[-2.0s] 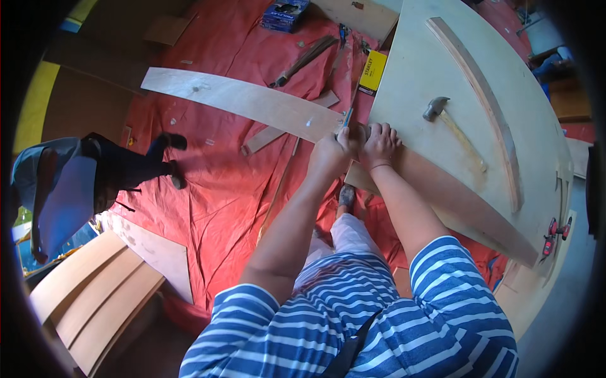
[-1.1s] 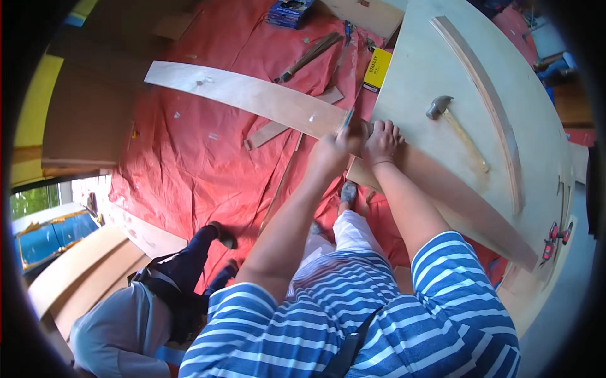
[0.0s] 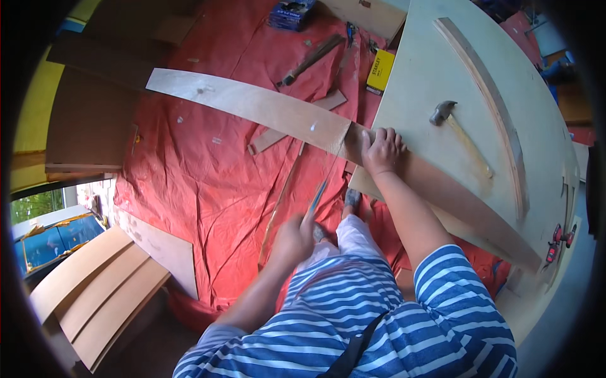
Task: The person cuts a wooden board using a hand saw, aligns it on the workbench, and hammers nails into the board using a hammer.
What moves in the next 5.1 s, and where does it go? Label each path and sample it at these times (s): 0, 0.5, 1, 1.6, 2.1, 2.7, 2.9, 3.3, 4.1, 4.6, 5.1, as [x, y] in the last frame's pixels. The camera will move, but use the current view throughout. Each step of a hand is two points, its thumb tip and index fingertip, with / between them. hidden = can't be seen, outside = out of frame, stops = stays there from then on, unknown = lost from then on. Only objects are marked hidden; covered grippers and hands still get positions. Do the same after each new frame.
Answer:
hand saw: [331, 166] [340, 125] [338, 104] [341, 157] [329, 179] [335, 128] [335, 162] [336, 143] [336, 112] [335, 137] [335, 164]
left hand: [313, 214]/[310, 221] [326, 163]/[321, 169] [325, 144]/[320, 155] [323, 201]/[316, 211] [306, 237]/[305, 245] [321, 167]/[317, 178] [318, 209]/[312, 220] [321, 188]/[315, 200] [324, 155]/[320, 165] [322, 177]/[316, 189] [321, 204]/[316, 217]
right hand: [366, 136]/[378, 138] [357, 132]/[368, 133] [350, 131]/[362, 133] [367, 136]/[378, 139] [367, 136]/[379, 138] [352, 133]/[364, 134] [365, 134]/[377, 135] [361, 131]/[373, 134] [351, 133]/[363, 135] [358, 132]/[370, 134] [367, 134]/[379, 137]

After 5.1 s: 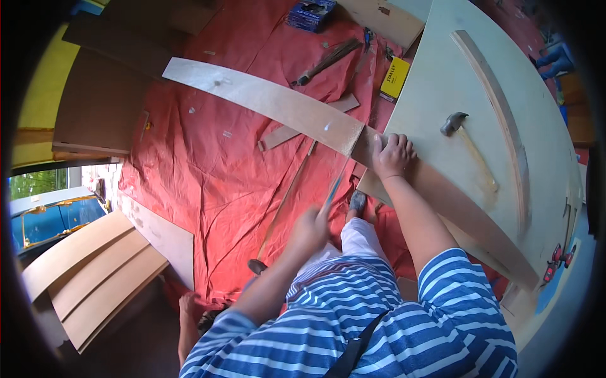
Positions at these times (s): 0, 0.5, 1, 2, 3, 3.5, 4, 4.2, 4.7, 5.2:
hand saw: [345, 164] [333, 188] [332, 191] [346, 139] [348, 134] [343, 150] [342, 164] [337, 170] [334, 167] [337, 144]
left hand: [327, 204]/[322, 217] [309, 243]/[305, 246] [309, 239]/[306, 243] [323, 179]/[320, 191] [328, 173]/[323, 183] [326, 189]/[318, 201] [320, 206]/[316, 216] [312, 216]/[309, 226] [310, 213]/[308, 223] [309, 186]/[311, 199]
right hand: [378, 137]/[389, 140] [378, 138]/[389, 141] [375, 138]/[389, 140] [366, 132]/[378, 134] [365, 137]/[377, 139] [369, 137]/[381, 139] [376, 136]/[387, 139] [373, 135]/[385, 138] [369, 135]/[381, 138] [363, 136]/[375, 137]

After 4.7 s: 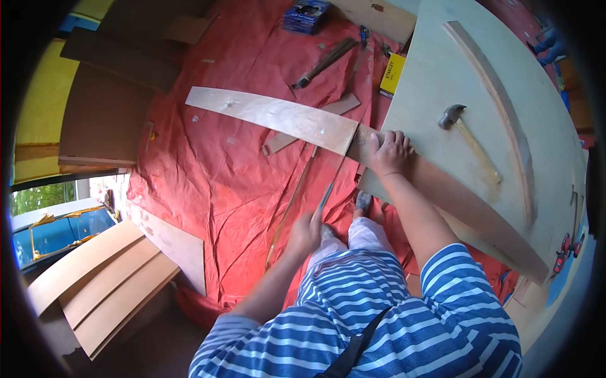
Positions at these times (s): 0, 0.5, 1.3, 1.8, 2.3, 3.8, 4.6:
hand saw: [339, 166] [342, 144] [345, 136] [387, 78] [425, 92] stops
longer plywood strip: [463, 202] [463, 202] [463, 202] [463, 202] [463, 202] [477, 198] [475, 199]
shorter plywood strip with knot: [274, 113] [274, 113] [274, 113] [274, 113] [274, 113] [319, 109] [290, 141]
left hand: [318, 212]/[316, 222] [317, 186]/[319, 199] [314, 173]/[324, 190] [359, 128]/[348, 121] [373, 112]/[368, 86] [312, 126]/[318, 68] [292, 136]/[299, 117]
right hand: [375, 136]/[386, 138] [368, 137]/[380, 138] [371, 134]/[382, 136] [372, 145]/[382, 138] [364, 169]/[388, 132] [347, 136]/[377, 85] [329, 133]/[348, 86]

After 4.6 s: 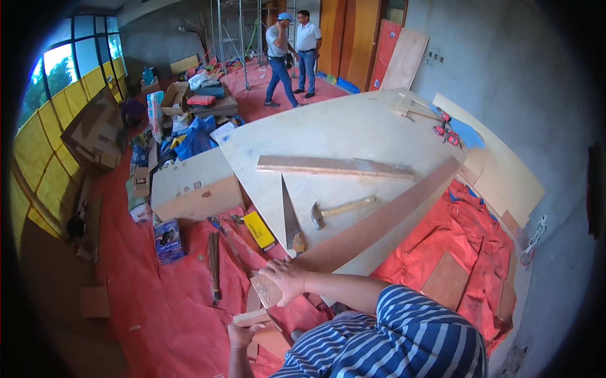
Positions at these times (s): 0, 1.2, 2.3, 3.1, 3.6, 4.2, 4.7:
longer plywood strip: [375, 228] [376, 246] [383, 236] [439, 182] [437, 182] [439, 182] [427, 195]
shorter plywood strip with knot: [265, 334] [260, 305] [358, 256] [361, 248] [358, 253] [359, 252] [336, 272]
left hand: [265, 328]/[254, 315] [274, 295]/[264, 273] [289, 303]/[275, 304] [300, 301]/[270, 301] [298, 301]/[273, 303] [295, 301]/[272, 300] [248, 326]/[235, 324]
right hand: [283, 303]/[261, 271] [265, 321]/[247, 292] [417, 207]/[408, 210] [395, 239]/[376, 218] [396, 240]/[378, 220] [396, 239]/[379, 221] [373, 262]/[353, 244]

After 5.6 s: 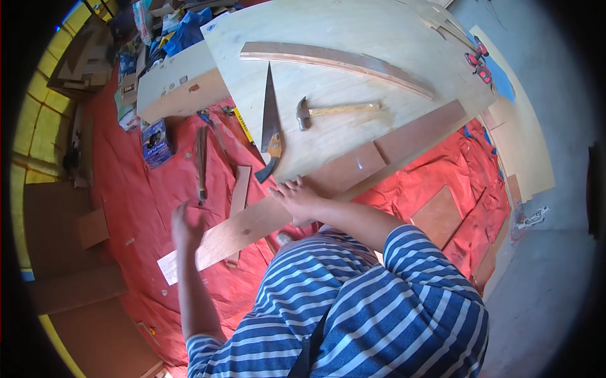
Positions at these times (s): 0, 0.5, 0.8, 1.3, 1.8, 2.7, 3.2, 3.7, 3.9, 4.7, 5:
hand saw: [272, 125] [272, 125] [272, 125] [272, 125] [272, 125] [272, 125] [272, 125] [270, 120] [255, 137] [257, 293] [275, 255]
longer plywood strip: [398, 146] [394, 144] [391, 148] [389, 148] [411, 176] [542, 86] [340, 75] [241, 185] [253, 189] [259, 230] [256, 224]
shorter plywood strip with knot: [275, 214] [291, 203] [301, 195] [293, 193] [285, 213] [428, 182] [416, 154] [400, 148] [394, 146] [366, 156] [366, 158]
left hand: [201, 218]/[189, 203] [325, 181]/[316, 159] [333, 182]/[325, 164] [332, 181]/[328, 166] [343, 200]/[335, 183] [465, 174]/[457, 150] [388, 188]/[362, 164] [286, 161]/[274, 150] [273, 185]/[261, 177] [289, 311]/[297, 313] [306, 286]/[312, 288]
right hand: [295, 221]/[273, 188] [364, 173]/[364, 179] [359, 173]/[357, 176] [349, 180]/[347, 187] [344, 205]/[339, 204] [479, 152]/[461, 135] [437, 121]/[418, 120] [328, 153]/[339, 141] [325, 154]/[340, 144] [294, 187]/[300, 169] [293, 186]/[296, 168]

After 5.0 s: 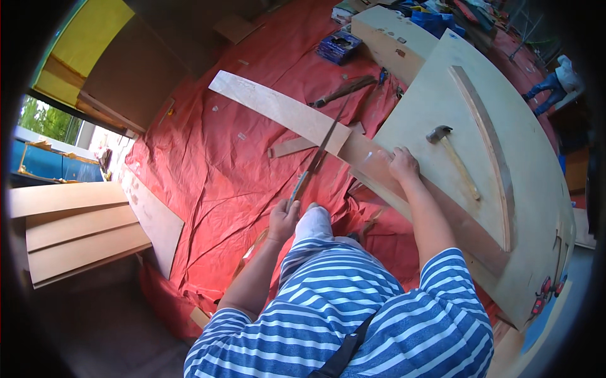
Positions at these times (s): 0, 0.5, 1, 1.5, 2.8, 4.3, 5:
hand saw: [319, 154] [329, 162] [321, 169] [327, 162] [335, 154] [336, 151] [350, 112]
shorter plywood strip with knot: [434, 206] [429, 197] stops
left hand: [296, 201]/[294, 210] [301, 199]/[301, 209] [296, 217]/[299, 224] [302, 204]/[302, 215] [317, 188]/[313, 199] [318, 191]/[315, 203] [335, 151]/[331, 164]
right hand: [380, 154]/[394, 153] [365, 149]/[377, 143] [365, 151]/[379, 144] [365, 150]/[379, 143] [363, 152]/[375, 146] [363, 155]/[377, 148] [357, 150]/[370, 143]

